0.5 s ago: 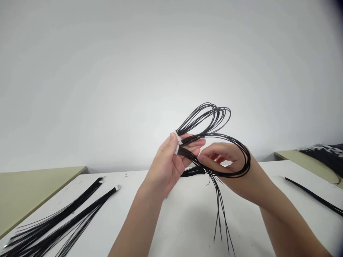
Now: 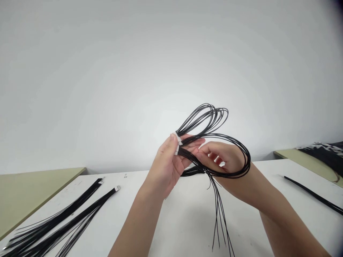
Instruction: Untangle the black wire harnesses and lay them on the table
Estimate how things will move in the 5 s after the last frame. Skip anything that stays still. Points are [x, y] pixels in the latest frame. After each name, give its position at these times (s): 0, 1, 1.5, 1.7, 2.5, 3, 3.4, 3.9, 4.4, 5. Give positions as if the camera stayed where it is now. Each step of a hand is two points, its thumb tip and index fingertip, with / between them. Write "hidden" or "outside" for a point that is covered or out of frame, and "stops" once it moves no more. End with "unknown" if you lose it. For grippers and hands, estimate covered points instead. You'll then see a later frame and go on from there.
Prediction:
black wire harness with white connectors: [208, 141] [208, 142] [205, 146] [203, 147] [205, 151] [208, 151] [209, 147] [205, 145] [198, 139] [201, 137]
left hand: [175, 132]/[192, 137] [174, 133]/[187, 138] [178, 134]/[189, 144] [179, 134]/[190, 143] [186, 138]/[197, 151] [191, 140]/[198, 155] [196, 139]/[200, 155] [175, 134]/[189, 142] [162, 130]/[174, 138] [164, 130]/[181, 135]
right hand: [200, 156]/[208, 167] [234, 137]/[232, 146] [303, 108]/[291, 106] [279, 122]/[276, 115] [223, 153]/[224, 163] [221, 147]/[229, 160] [212, 144]/[212, 152] [239, 130]/[230, 130] [197, 161]/[200, 169] [204, 155]/[207, 162]

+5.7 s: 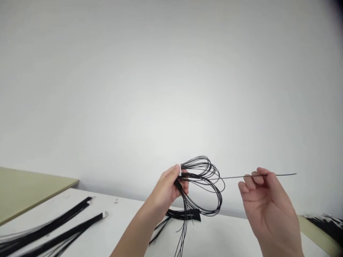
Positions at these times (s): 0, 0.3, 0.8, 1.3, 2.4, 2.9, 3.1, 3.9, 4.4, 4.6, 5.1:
black wire harness with white connectors: [198, 183] [207, 183] [205, 180] [202, 180] [203, 180] [204, 181] [204, 182] stops
left hand: [180, 163]/[189, 174] [186, 163]/[192, 174] [190, 161]/[196, 173] [192, 163]/[199, 175] [192, 163]/[201, 175] [192, 163]/[202, 176] [193, 165]/[202, 178] [194, 166]/[204, 178] [196, 167]/[205, 180] stops
right hand: [267, 173]/[263, 172] [267, 178]/[261, 169] [220, 176]/[215, 178] [211, 176]/[205, 176] [212, 175]/[205, 177] [212, 177]/[203, 180] stops

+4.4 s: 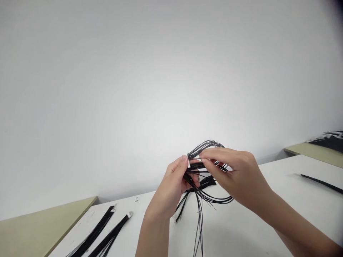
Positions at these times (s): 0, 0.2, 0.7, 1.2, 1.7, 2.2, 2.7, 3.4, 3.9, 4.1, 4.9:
black wire harness with white connectors: [203, 169] [204, 170] [204, 170] [199, 158] [196, 151] [197, 147] [194, 146] [200, 158] [205, 159] [203, 160] [200, 156]
left hand: [187, 154]/[203, 163] [188, 155]/[204, 164] [188, 154]/[205, 164] [173, 150]/[185, 155] [165, 150]/[179, 151] [165, 149]/[179, 151] [161, 150]/[176, 151] [169, 151]/[188, 157] [172, 151]/[190, 157] [171, 151]/[189, 157] [169, 150]/[184, 156]
right hand: [208, 160]/[202, 167] [208, 160]/[202, 166] [209, 160]/[202, 165] [219, 147]/[216, 142] [195, 175]/[196, 178] [197, 171]/[191, 173] [199, 168]/[193, 167] [191, 180]/[192, 174] [196, 169]/[197, 177] [195, 168]/[192, 172] [221, 158]/[225, 160]

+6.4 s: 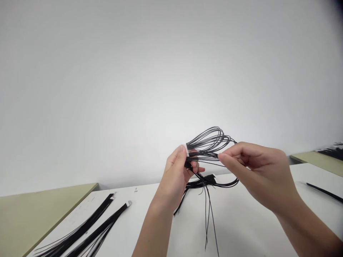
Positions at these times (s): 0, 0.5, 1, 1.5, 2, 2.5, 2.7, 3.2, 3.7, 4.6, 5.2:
black wire harness with white connectors: [208, 156] [208, 156] [208, 155] [214, 162] [212, 161] [202, 147] [198, 144] [205, 146] [208, 148] [212, 149] [210, 154]
left hand: [187, 143]/[197, 156] [187, 143]/[199, 154] [190, 146]/[197, 163] [197, 151]/[203, 171] [194, 150]/[202, 168] [172, 143]/[182, 147] [169, 144]/[180, 146] [173, 143]/[186, 146] [175, 142]/[190, 146] [178, 143]/[194, 148] [183, 144]/[195, 153]
right hand: [222, 156]/[224, 166] [220, 158]/[228, 171] [211, 158]/[210, 159] [207, 162]/[203, 171] [206, 159]/[205, 166] [232, 146]/[229, 141] [209, 162]/[207, 163] [206, 163]/[208, 175] [210, 162]/[214, 172] [213, 166]/[217, 170] [264, 129]/[248, 129]

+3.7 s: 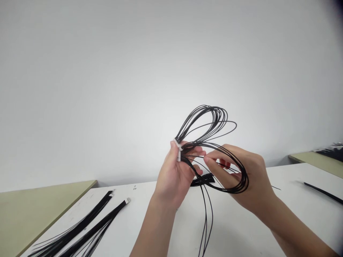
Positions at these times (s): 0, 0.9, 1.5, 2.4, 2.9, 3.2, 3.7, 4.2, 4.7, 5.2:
black wire harness with white connectors: [208, 146] [212, 148] [210, 152] [211, 158] stops
left hand: [175, 140]/[190, 144] [177, 141]/[193, 146] [183, 142]/[195, 151] [189, 145]/[201, 159] [190, 145]/[202, 160] [190, 145]/[203, 158] [189, 144]/[201, 160] [190, 144]/[202, 159] [189, 143]/[203, 154] [189, 143]/[203, 154]
right hand: [210, 160]/[214, 170] [213, 165]/[217, 169] [265, 127]/[249, 127] [226, 153]/[226, 158] [228, 150]/[226, 155] [227, 150]/[225, 155] [226, 153]/[225, 158] [226, 151]/[223, 155] [227, 152]/[225, 158] [226, 153]/[226, 162]

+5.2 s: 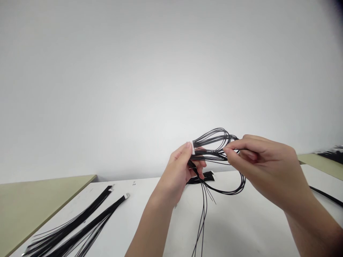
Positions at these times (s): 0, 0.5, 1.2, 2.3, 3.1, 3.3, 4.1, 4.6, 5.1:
black wire harness with white connectors: [214, 156] [214, 156] [216, 161] [216, 152] [212, 140] [213, 140] [211, 142] [213, 147] [216, 154]
left hand: [191, 141]/[206, 152] [191, 141]/[207, 153] [196, 144]/[209, 162] [186, 139]/[204, 148] [174, 135]/[193, 139] [176, 135]/[195, 140] [178, 138]/[191, 142] [181, 138]/[196, 145] [185, 138]/[198, 149]
right hand: [231, 153]/[230, 161] [230, 152]/[228, 158] [219, 154]/[217, 159] [248, 138]/[241, 132] [214, 169]/[212, 174] [211, 168]/[210, 173] [234, 155]/[234, 163] unknown

